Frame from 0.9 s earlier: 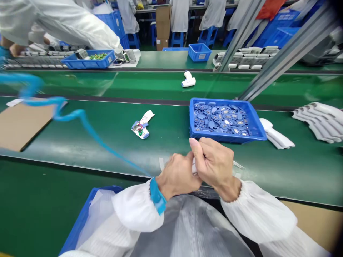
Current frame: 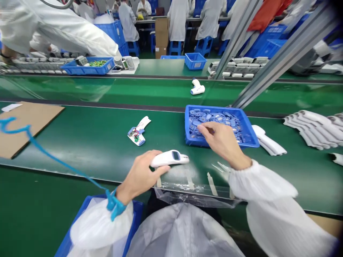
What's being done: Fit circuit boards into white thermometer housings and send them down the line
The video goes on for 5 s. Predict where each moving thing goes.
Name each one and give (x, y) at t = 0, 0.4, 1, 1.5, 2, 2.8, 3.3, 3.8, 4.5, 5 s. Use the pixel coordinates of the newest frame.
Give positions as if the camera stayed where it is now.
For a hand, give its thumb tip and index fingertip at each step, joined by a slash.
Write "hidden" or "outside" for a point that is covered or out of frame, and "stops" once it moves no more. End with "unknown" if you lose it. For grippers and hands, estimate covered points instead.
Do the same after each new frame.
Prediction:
white thermometer housing with circuit board: (168, 159) (168, 148) (182, 151) (181, 150) (187, 159) (178, 168) (151, 140) (200, 94) stops
white thermometer housing with circuit board: (138, 132) (138, 132) (138, 132) (138, 132) (138, 132) (138, 132) (138, 132) (139, 138) (199, 167) (219, 178)
white housing cover shell: (165, 161) (170, 149) (187, 151) (187, 150) (192, 158) (183, 172) (151, 140) hidden hidden hidden
small blue end cap: hidden hidden (208, 146) (202, 146) (206, 158) (182, 143) (172, 136) hidden hidden hidden
left hand: (170, 166)/(166, 158) (168, 153)/(167, 148) (188, 156)/(188, 147) (189, 154)/(189, 145) (193, 161)/(192, 157) (172, 143)/(171, 158) (141, 123)/(134, 135) (120, 102)/(115, 107) (204, 174)/(196, 166) (224, 182)/(214, 174)
right hand: (196, 127)/(194, 132) (191, 121)/(189, 124) (206, 141)/(199, 137) (203, 144)/(196, 142) (202, 156)/(195, 153) (181, 173)/(182, 177) (183, 149)/(181, 141) (145, 139)/(147, 131) (214, 162)/(207, 155) (266, 146)/(269, 149)

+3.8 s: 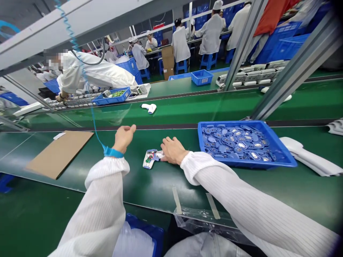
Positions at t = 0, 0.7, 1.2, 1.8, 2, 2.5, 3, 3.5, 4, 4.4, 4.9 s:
white thermometer housing with circuit board: (154, 157) (222, 194) (253, 210) (247, 198) (248, 198) (253, 206) (268, 248) outside outside outside (251, 247)
white housing cover shell: (308, 155) (308, 155) (305, 155) (341, 194) (314, 196) (255, 201) (268, 238) outside outside outside (242, 236)
left hand: (137, 126)/(133, 130) (228, 201)/(217, 190) (255, 214)/(241, 201) (223, 175)/(237, 192) (227, 175)/(237, 189) (253, 207)/(242, 190) (237, 223)/(243, 202) outside/(239, 242) outside outside (252, 235)/(248, 226)
right hand: (161, 159)/(162, 150) (236, 188)/(227, 178) (308, 163)/(315, 166) outside unknown

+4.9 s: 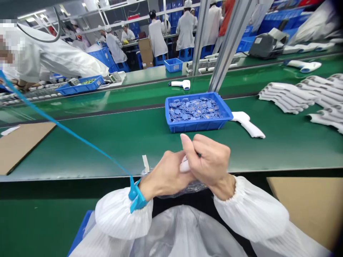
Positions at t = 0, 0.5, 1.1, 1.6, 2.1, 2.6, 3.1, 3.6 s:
white thermometer housing with circuit board: (185, 166) (185, 150) (158, 137) (154, 131) (165, 129) (172, 142) (167, 146) (160, 149)
white housing cover shell: (185, 167) (185, 151) (159, 138) (154, 131) (166, 130) (172, 143) (168, 146) (161, 151)
small blue end cap: hidden hidden hidden (178, 111) (177, 122) (191, 143) (189, 152) hidden
left hand: (196, 168)/(194, 165) (192, 154)/(186, 147) (155, 143)/(154, 137) (157, 128)/(159, 127) (170, 133)/(172, 127) (162, 129)/(161, 140) (147, 126)/(154, 136) (155, 123)/(157, 136)
right hand: (182, 134)/(192, 157) (184, 122)/(183, 139) (177, 111)/(176, 110) (173, 108)/(170, 109) (173, 125)/(171, 119) (182, 145)/(181, 142) (181, 142)/(187, 160) (164, 158)/(168, 162)

